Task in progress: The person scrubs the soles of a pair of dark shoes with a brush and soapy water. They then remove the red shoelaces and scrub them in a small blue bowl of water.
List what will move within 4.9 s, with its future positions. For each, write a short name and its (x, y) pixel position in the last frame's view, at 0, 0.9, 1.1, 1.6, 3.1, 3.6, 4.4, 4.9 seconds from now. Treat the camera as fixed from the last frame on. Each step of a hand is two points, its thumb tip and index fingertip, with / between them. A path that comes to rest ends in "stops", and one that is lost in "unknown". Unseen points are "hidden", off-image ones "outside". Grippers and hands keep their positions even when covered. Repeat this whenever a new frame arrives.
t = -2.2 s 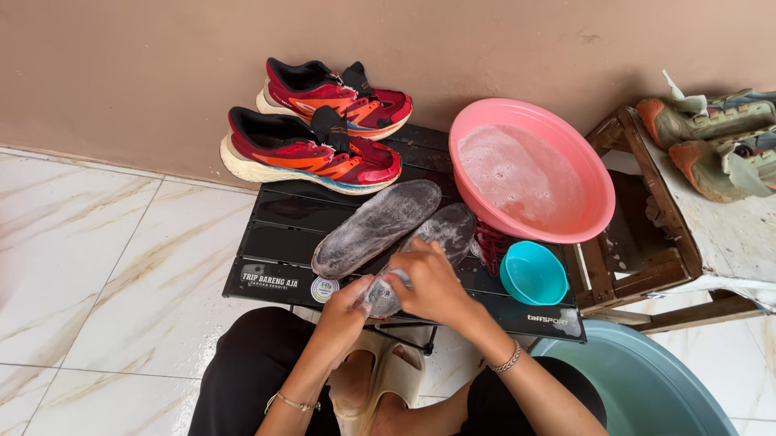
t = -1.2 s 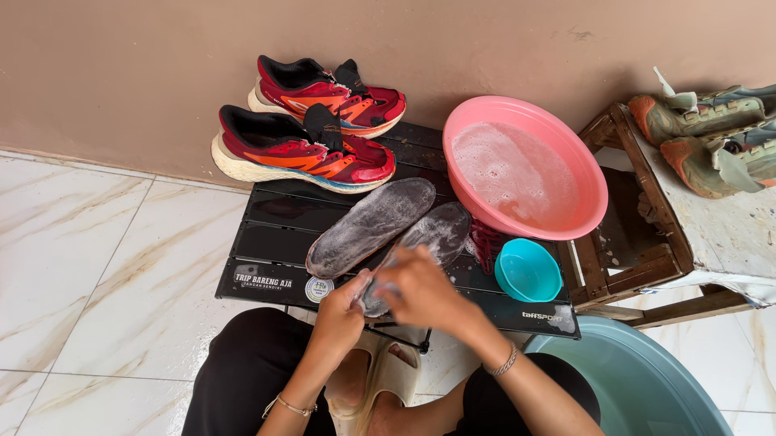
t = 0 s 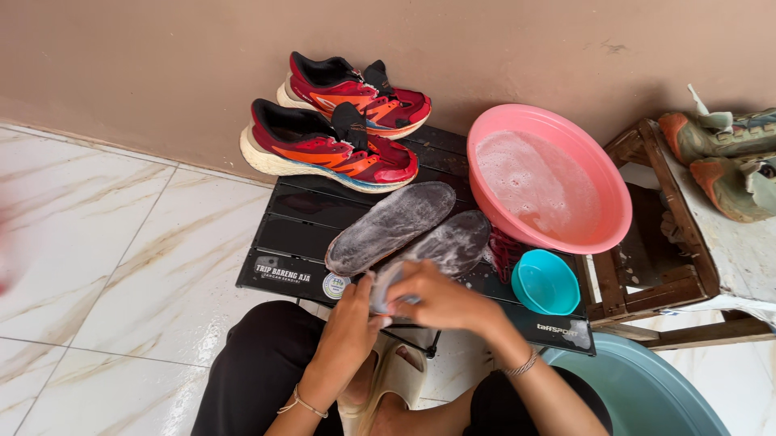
dark soapy insole: (432, 257) (431, 258) (429, 258) (427, 262) (414, 285) stops
small translucent scrub brush: (388, 291) (389, 296) (423, 269) (457, 244) (449, 240) (440, 243) (422, 304) (460, 285)
left hand: (382, 320)/(374, 275) (375, 314)/(380, 289) (389, 316)/(380, 274) (400, 297)/(379, 279) (344, 323)/(363, 301) (344, 324)/(356, 297) (341, 324)/(351, 293) (342, 317)/(353, 291)
right hand: (388, 311)/(388, 316) (389, 307)/(397, 309) (410, 276)/(419, 287) (446, 247)/(449, 252) (434, 253)/(427, 249) (437, 261)/(423, 258) (411, 333)/(423, 332) (448, 298)/(443, 299)

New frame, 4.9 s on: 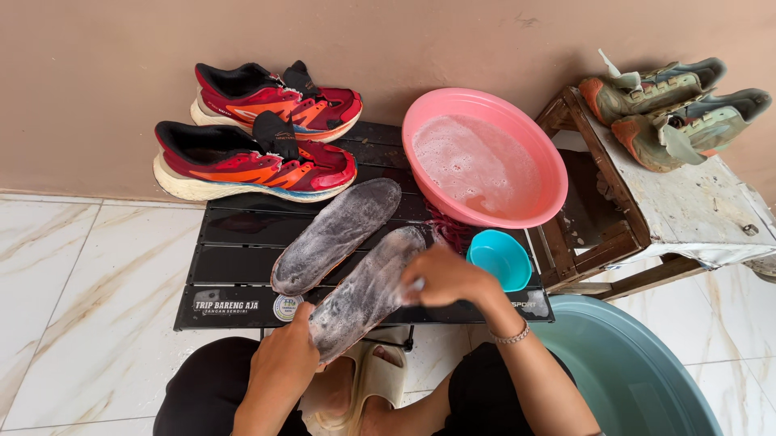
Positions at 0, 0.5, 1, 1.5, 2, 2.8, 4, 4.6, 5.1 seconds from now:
dark soapy insole: (365, 294) (366, 293) (366, 295) (364, 299) (365, 279) (386, 277) (171, 308) (206, 291) (307, 265)
small translucent scrub brush: (415, 282) (394, 261) (376, 296) (412, 234) (437, 272) (265, 258) stops
small blue bowl: (500, 260) (500, 260) (500, 260) (500, 260) (500, 260) (503, 269) (446, 282) (444, 267) (433, 244)
left hand: (298, 340)/(308, 309) (299, 348)/(315, 317) (301, 350)/(315, 323) (306, 336)/(312, 315) (307, 316)/(317, 289) (347, 325)/(341, 301) (187, 375)/(163, 360) (196, 370)/(164, 349) (262, 325)/(264, 301)
right hand: (404, 298)/(400, 300) (393, 275)/(386, 275) (352, 297)/(367, 291) (400, 231)/(414, 228) (420, 251)/(435, 249) (537, 277)/(518, 254) (463, 289)/(446, 259) (466, 279)/(456, 255) (457, 257)/(447, 248)

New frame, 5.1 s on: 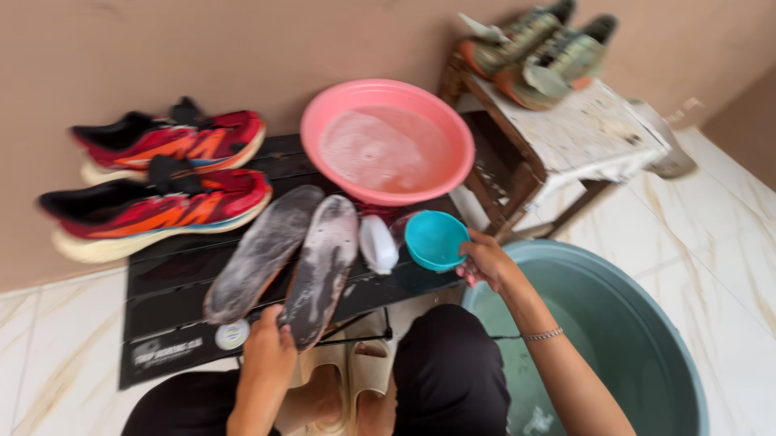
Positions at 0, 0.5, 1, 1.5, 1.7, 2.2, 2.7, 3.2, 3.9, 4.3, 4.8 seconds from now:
dark soapy insole: (320, 271) (359, 272) (364, 269) (373, 263) (379, 260) (374, 260) (378, 259) (375, 256) (381, 254) stops
small translucent scrub brush: (377, 243) (377, 243) (423, 246) (370, 247) (337, 290) (325, 250) (338, 273) (430, 179) (330, 290) (346, 281) (338, 289)
small blue bowl: (436, 240) (450, 269) (465, 261) stops
left hand: (282, 331)/(282, 308) (320, 312)/(324, 289) (333, 315)/(335, 295) (344, 316)/(339, 291) (343, 317)/(342, 307) (341, 321)/(342, 306) (341, 325)/(343, 309) (339, 314)/(338, 300) (349, 325)/(343, 302) (355, 326)/(346, 303) (350, 327)/(350, 301)
right hand: (460, 254)/(451, 246) (426, 247)/(438, 240) (467, 238)/(461, 227) (409, 246)/(412, 249) (359, 296)/(369, 297) (363, 271)/(364, 284) (362, 298)/(362, 303) (447, 183)/(451, 186) (350, 318)/(352, 324) (373, 306)/(371, 310) (357, 323)/(362, 327)

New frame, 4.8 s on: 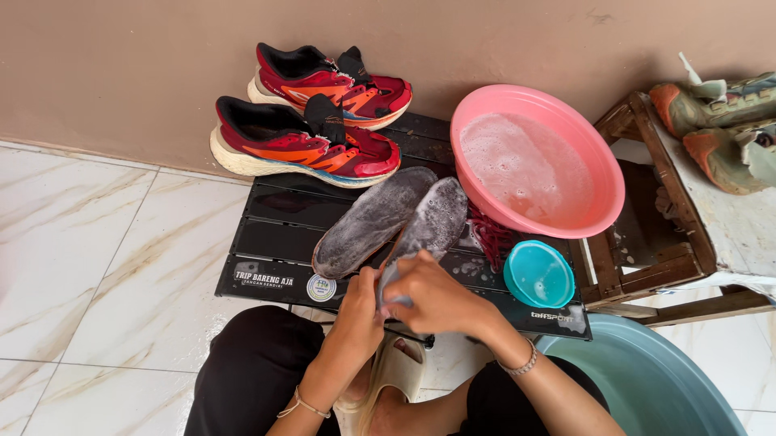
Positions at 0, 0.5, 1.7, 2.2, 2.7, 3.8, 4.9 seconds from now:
small translucent scrub brush: (393, 285) (421, 277) (390, 286) (412, 261) (394, 289) (393, 284) (410, 243)
left hand: (379, 313)/(384, 286) (388, 314)/(382, 289) (382, 313)/(371, 283) (388, 313)/(373, 282) (382, 315)/(373, 277) (390, 311)/(372, 272) (377, 294)/(375, 274)
right hand: (389, 311)/(393, 317) (419, 284)/(414, 297) (385, 306)/(389, 308) (404, 273)/(408, 279) (389, 315)/(397, 316) (384, 291)/(394, 296) (401, 251)/(405, 247)

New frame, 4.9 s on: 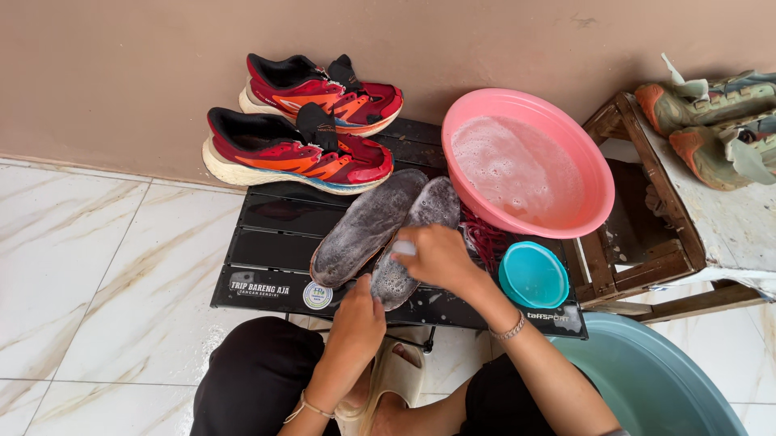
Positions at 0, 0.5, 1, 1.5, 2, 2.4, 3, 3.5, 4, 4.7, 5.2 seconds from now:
dark soapy insole: (415, 242) (415, 243) (416, 245) (416, 246) (420, 257) (416, 258) (413, 250) (412, 252) (413, 249) (417, 248) (419, 246)
small translucent scrub brush: (406, 247) (395, 285) (392, 274) (404, 267) (398, 296) (406, 260) (384, 297) (394, 281) (380, 295) (391, 296) (410, 265)
left hand: (374, 300)/(373, 279) (367, 308)/(370, 288) (369, 304)/(370, 291) (374, 298)/(366, 286) (376, 316)/(371, 305) (375, 311)/(371, 306) (361, 313)/(366, 291) (358, 312)/(359, 287) (360, 310)/(353, 281) (358, 312)/(358, 284) (371, 304)/(366, 283)
right hand: (397, 256)/(401, 251) (382, 289)/(385, 292) (383, 286)/(393, 283) (388, 278)/(394, 278) (380, 304)/(384, 301) (395, 264)/(403, 261) (373, 309)/(387, 318) (379, 284)/(399, 291) (368, 318)/(383, 318) (378, 317)/(399, 320) (396, 273)/(419, 282)

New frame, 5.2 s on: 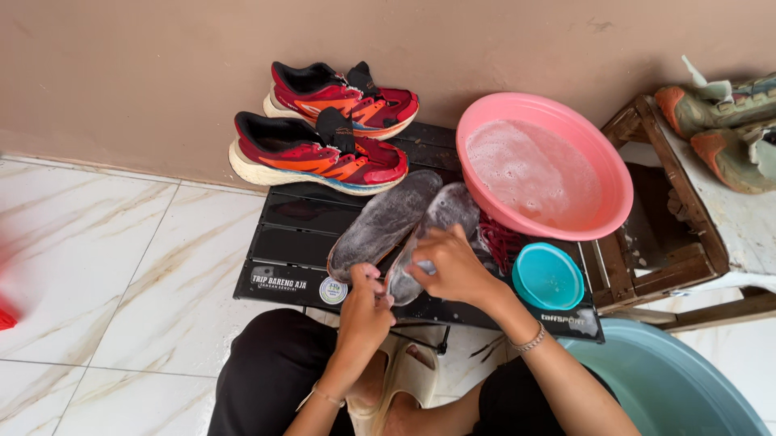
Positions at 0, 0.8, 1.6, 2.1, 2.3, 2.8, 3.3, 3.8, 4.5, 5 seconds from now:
small translucent scrub brush: (422, 262) (401, 277) (398, 286) (429, 272) (410, 295) (422, 277) (436, 258) (431, 250) (428, 250) (402, 276)
right hand: (408, 269)/(430, 277) (397, 282)/(392, 292) (381, 303)/(389, 307) (420, 284)/(424, 294) (397, 312)/(415, 313) (534, 263)/(552, 278) (428, 293)/(419, 292) (421, 276)/(430, 282) (417, 272)/(431, 279) (397, 299)/(392, 300)

